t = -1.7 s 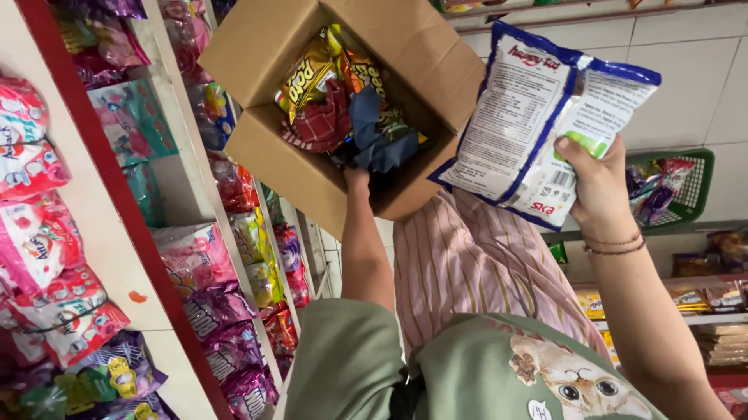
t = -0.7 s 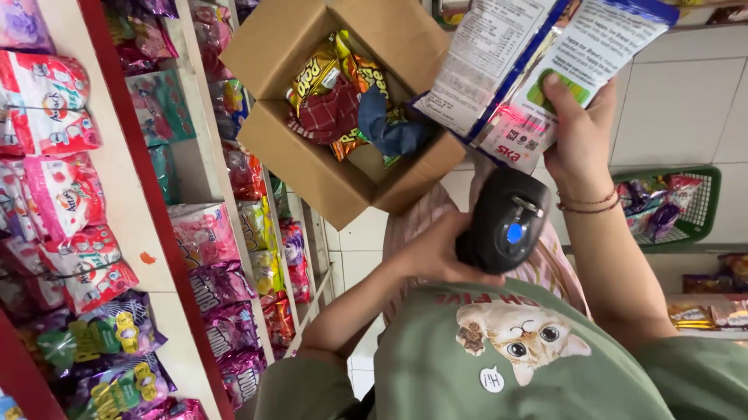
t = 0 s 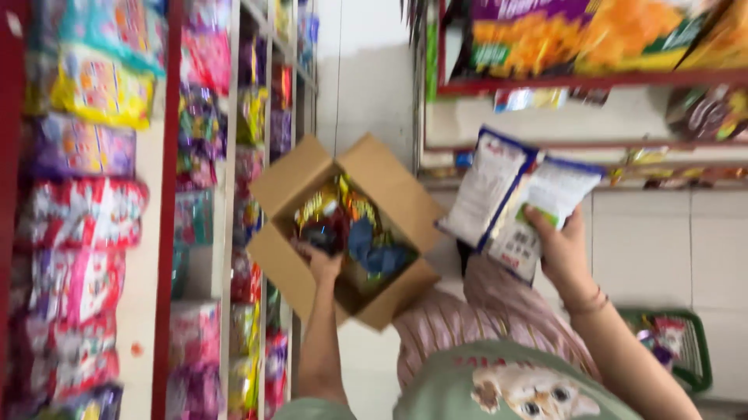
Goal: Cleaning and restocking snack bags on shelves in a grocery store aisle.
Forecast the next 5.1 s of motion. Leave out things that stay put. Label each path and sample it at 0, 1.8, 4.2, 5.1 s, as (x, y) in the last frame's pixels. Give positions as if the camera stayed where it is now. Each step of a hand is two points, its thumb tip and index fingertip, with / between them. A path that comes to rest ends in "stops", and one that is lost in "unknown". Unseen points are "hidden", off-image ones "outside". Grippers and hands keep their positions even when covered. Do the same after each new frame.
white and blue snack bag: (518, 204) outside hidden hidden
black barcode scanner: (324, 237) hidden (344, 244) (344, 244)
blue cloth: (373, 250) (373, 250) (373, 250) (410, 258)
left hand: (342, 252)/(302, 238) outside (318, 244)/(305, 225) (368, 258)/(367, 251)
right hand: (530, 210)/(546, 189) outside (499, 174)/(499, 151) (392, 255)/(392, 239)

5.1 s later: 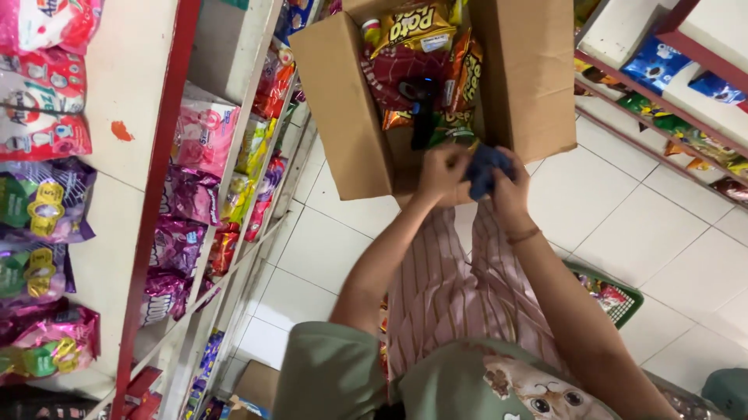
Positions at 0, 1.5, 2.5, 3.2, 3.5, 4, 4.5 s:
black barcode scanner: (423, 111) (369, 132) (360, 81) (377, 26) (367, 57) (372, 80) (423, 138)
open cardboard box: (432, 87) (432, 87) (437, 106) (433, 125) (439, 137) (442, 145) (479, 184)
blue cloth: (487, 169) (433, 75) (417, 89) (410, 98) (407, 117) (414, 132) (456, 179)
maroon checked cloth: (400, 77) (400, 77) (403, 107) (408, 127) (414, 145) (416, 158) (467, 200)
orange Potabee chip bag: (465, 72) hidden (475, 88) (466, 103) (464, 114) (471, 123) (516, 171)
left hand: (461, 156)/(462, 146) (390, 163)/(380, 145) (365, 112)/(349, 100) (368, 67)/(356, 29) (362, 94)/(354, 52) (366, 119)/(359, 92) (408, 169)/(406, 147)
right hand: (493, 168)/(501, 147) (494, 114)/(495, 71) (447, 202)/(449, 199) (435, 202)/(474, 197) (446, 216)/(488, 208) (463, 224)/(503, 213) (509, 262)/(543, 249)

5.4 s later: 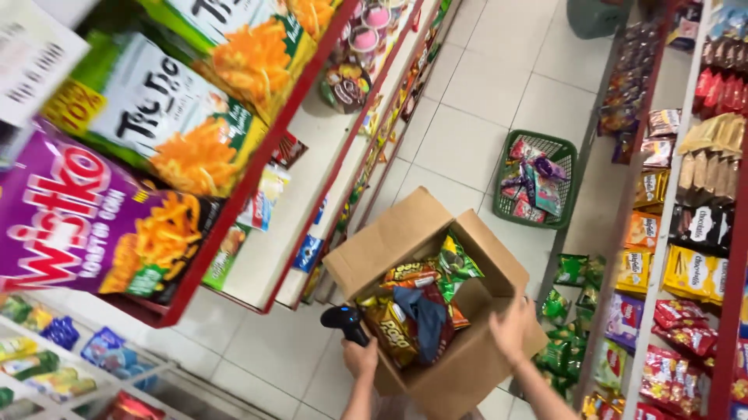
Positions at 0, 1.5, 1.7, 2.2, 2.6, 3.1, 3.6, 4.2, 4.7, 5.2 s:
black barcode scanner: (346, 323) outside outside (354, 352) (382, 311) (398, 269) (383, 239) (391, 250) stops
open cardboard box: (430, 306) (450, 289) (455, 285) (458, 270) (451, 245) (429, 221) (419, 209) (412, 207) stops
blue cloth: (423, 320) (454, 311) (461, 302) (460, 291) (452, 276) (441, 248) (431, 237) (419, 225) (437, 239) (454, 246)
maroon checked cloth: (442, 329) (461, 299) (469, 288) (469, 276) (461, 259) (443, 233) (433, 217) (425, 215) stops
orange Potabee chip bag: (411, 275) (430, 269) (437, 262) (430, 255) (425, 243) (408, 217) (400, 209) (400, 208) (394, 207) (397, 197)
left hand: (374, 335)/(349, 339) outside outside (375, 375)/(356, 361) (411, 316)/(382, 316) (413, 291)/(388, 278) (408, 255)/(379, 247) (442, 236)/(415, 230) (451, 243)/(442, 250) (466, 251)/(440, 263)
right hand: (490, 314)/(517, 288) (452, 368)/(470, 348) (468, 357)/(478, 342) (481, 338)/(497, 320) (472, 332)/(484, 310) (459, 298)/(467, 275) (469, 262)/(471, 240) (451, 227)/(439, 226) (423, 204)/(399, 190) (412, 184)/(411, 177)

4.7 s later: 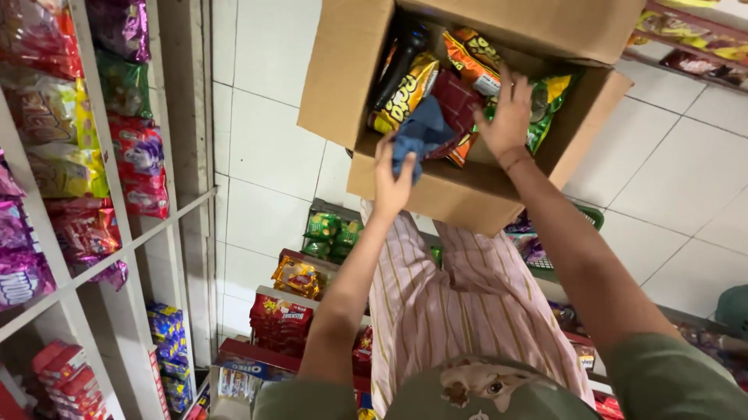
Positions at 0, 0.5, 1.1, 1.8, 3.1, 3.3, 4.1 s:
blue cloth: (418, 136) (404, 165) (391, 235) (452, 216) outside outside outside
orange Potabee chip bag: (473, 62) (489, 65) (477, 244) (582, 252) outside outside outside
left hand: (413, 157)/(404, 145) (396, 181)/(379, 145) (436, 274)/(387, 192) (501, 272)/(459, 186) outside (735, 405)/outside outside
right hand: (479, 108)/(503, 66) (511, 89)/(524, 87) (515, 243)/(536, 183) (608, 295)/(672, 192) outside outside outside

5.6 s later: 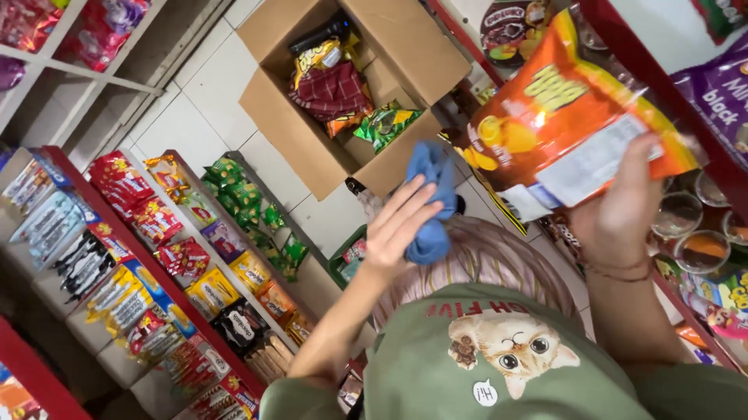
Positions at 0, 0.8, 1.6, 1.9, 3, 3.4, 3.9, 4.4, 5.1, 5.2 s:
blue cloth: (429, 204) (529, 213) (419, 234) (425, 189) (256, 128) (226, 127) (298, 83) (370, 75) (301, 62) (325, 69)
orange Potabee chip bag: (567, 128) (469, 164) (478, 143) (487, 151) (317, 151) (304, 125) (374, 26) (298, 19) (351, 25) (361, 18)
left hand: (441, 225)/(442, 201) (518, 241)/(535, 223) (465, 240)/(446, 199) (431, 224)/(437, 203) (288, 143)/(261, 96) (278, 130)/(216, 86) (326, 80)/(259, 24) (372, 81)/(355, 24) (323, 62)/(263, 1) (333, 69)/(292, 11)
right hand: (645, 135)/(599, 98) (560, 143)/(527, 111) (568, 116)/(520, 95) (561, 147)/(503, 123) unknown

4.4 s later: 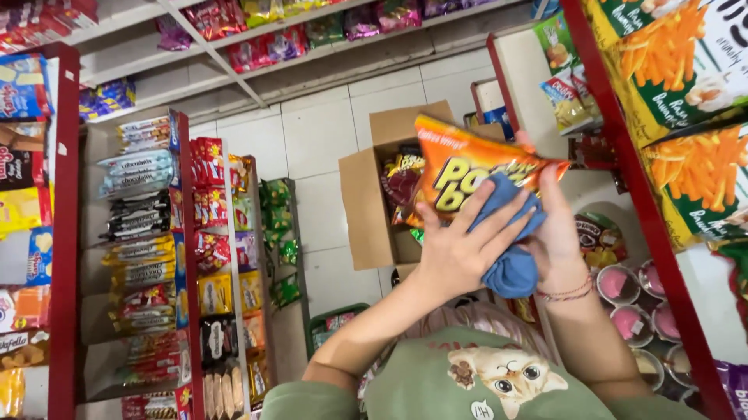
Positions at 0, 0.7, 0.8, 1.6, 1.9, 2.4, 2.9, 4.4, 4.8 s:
blue cloth: (510, 233) (477, 206) (487, 216) (433, 221) (426, 222) (444, 166) (444, 166) hidden hidden
maroon checked cloth: (402, 187) (402, 187) (402, 187) (402, 187) (402, 187) (411, 189) (429, 183) (405, 228) (391, 199)
orange Potabee chip bag: (479, 173) (504, 188) (509, 186) (513, 221) (528, 198) (500, 240) (490, 242) (480, 175) (460, 169)
left hand: (513, 240)/(527, 205) (496, 217)/(486, 167) (495, 221)/(495, 178) (452, 224)/(443, 173) (438, 227)/(440, 193) (434, 223)/(441, 197) (428, 196)/(426, 179) (389, 212)/(389, 184) (405, 223)/(393, 186)
right hand: (555, 161)/(516, 136) (503, 219)/(513, 192) (511, 213)/(532, 187) (525, 215)/(551, 201) (539, 201)/(561, 189) (513, 238)/(527, 236) (515, 250)/(521, 247) (543, 197)/(517, 156) (471, 181)/(476, 162)

